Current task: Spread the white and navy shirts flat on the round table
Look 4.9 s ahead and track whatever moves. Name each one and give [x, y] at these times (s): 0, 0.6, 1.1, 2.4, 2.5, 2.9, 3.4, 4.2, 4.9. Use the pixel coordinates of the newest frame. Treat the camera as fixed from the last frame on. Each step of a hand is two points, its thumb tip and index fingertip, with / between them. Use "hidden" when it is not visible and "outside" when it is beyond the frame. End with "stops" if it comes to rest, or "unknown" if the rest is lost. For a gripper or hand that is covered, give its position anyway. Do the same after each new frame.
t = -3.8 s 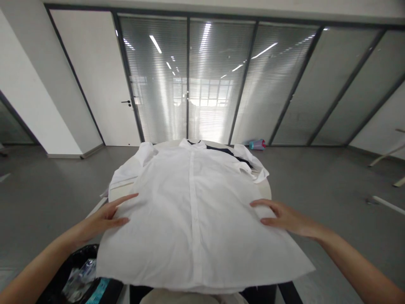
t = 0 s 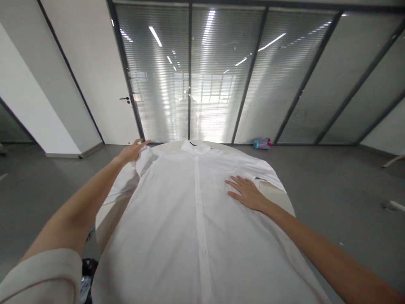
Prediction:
white button-up shirt: [199, 204] [198, 205] [193, 198] stops
left hand: [138, 153]/[149, 143] [67, 141]/[71, 134] [114, 174]/[117, 169] [194, 172]/[192, 163] stops
right hand: [228, 192]/[225, 182] [229, 191]/[227, 182] [230, 186]/[229, 179] [221, 159]/[225, 154] [229, 159]/[233, 155] [238, 161]/[241, 158] [243, 162]/[246, 161] unknown

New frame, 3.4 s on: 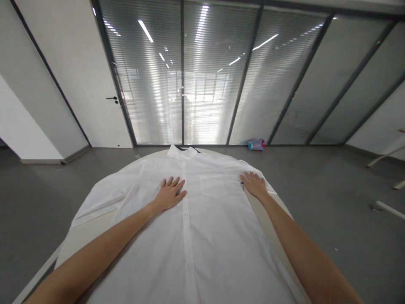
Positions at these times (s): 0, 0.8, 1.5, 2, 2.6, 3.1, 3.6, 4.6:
left hand: [185, 193]/[184, 181] [184, 193]/[184, 182] [184, 192]/[183, 182] [183, 193]/[183, 182] [183, 193]/[183, 182] [184, 194]/[184, 183] [165, 162]/[164, 157] [143, 159]/[153, 156]

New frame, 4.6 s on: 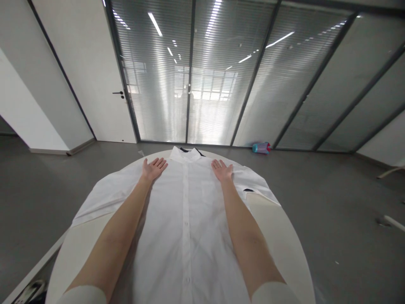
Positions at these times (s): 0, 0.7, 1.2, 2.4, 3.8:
left hand: [146, 159]/[156, 156] [89, 169]/[99, 164] [138, 172]/[150, 163] [114, 193]/[130, 184] [173, 181]/[181, 176]
right hand: [233, 164]/[220, 157] [292, 180]/[277, 170] [227, 170]/[213, 161] [257, 199]/[239, 188] [204, 173]/[193, 169]

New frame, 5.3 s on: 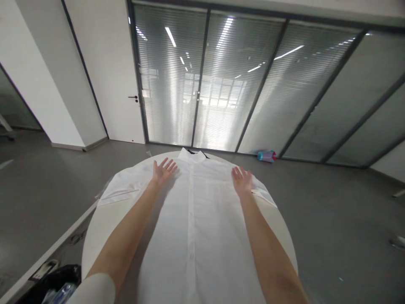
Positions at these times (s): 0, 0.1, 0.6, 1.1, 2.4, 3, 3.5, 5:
left hand: [155, 162]/[166, 158] [166, 160]/[177, 157] [159, 159]/[170, 157] [101, 168]/[119, 164] [133, 188]/[144, 181] [171, 184]/[181, 177] [128, 178]/[141, 172] [172, 155]/[181, 152]
right hand: [248, 172]/[240, 167] [230, 163]/[223, 160] [236, 167]/[227, 163] [291, 191]/[276, 183] [260, 201]/[246, 192] [219, 185]/[206, 179] [256, 188]/[244, 183] [212, 155]/[201, 154]

